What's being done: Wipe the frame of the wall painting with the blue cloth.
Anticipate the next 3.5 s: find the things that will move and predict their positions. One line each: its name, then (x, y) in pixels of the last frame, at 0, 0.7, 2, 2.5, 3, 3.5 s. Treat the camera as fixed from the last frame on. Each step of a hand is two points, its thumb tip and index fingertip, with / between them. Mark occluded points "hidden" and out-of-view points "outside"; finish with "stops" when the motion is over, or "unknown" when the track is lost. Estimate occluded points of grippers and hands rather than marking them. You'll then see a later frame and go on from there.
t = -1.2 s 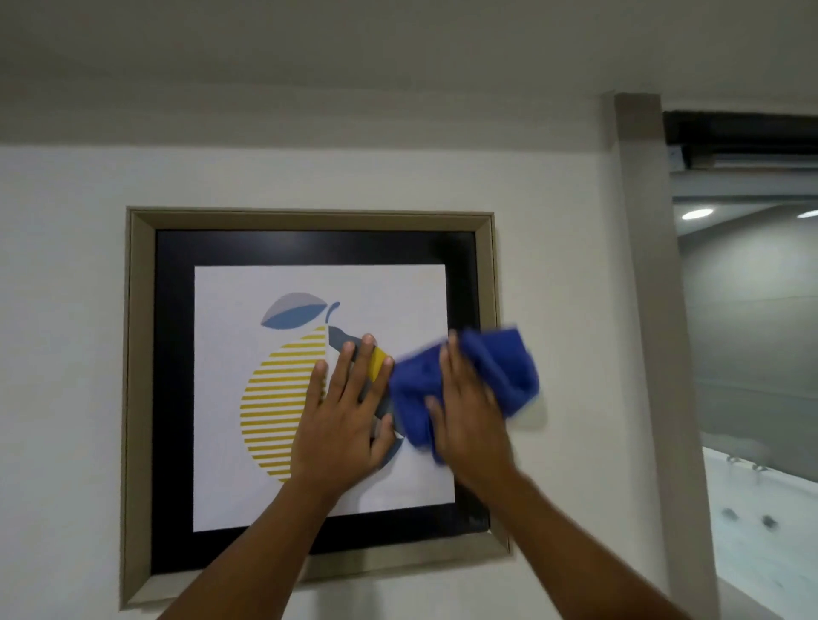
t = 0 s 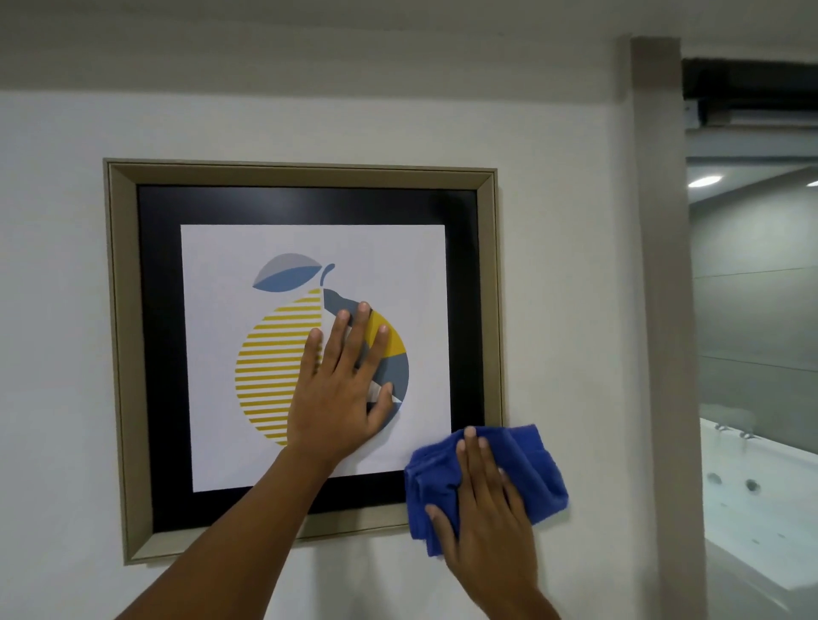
blue cloth: (483, 483) (479, 310) (489, 243) (493, 456) (544, 496) outside
left hand: (386, 379)/(376, 321) (384, 381)/(377, 322) (384, 413)/(376, 353) (384, 415)/(377, 353) (415, 446)/(399, 381) outside
right hand: (433, 496)/(466, 444) (425, 340)/(471, 291) (459, 266)/(478, 220) (455, 478)/(486, 424) (540, 532)/(550, 469) outside

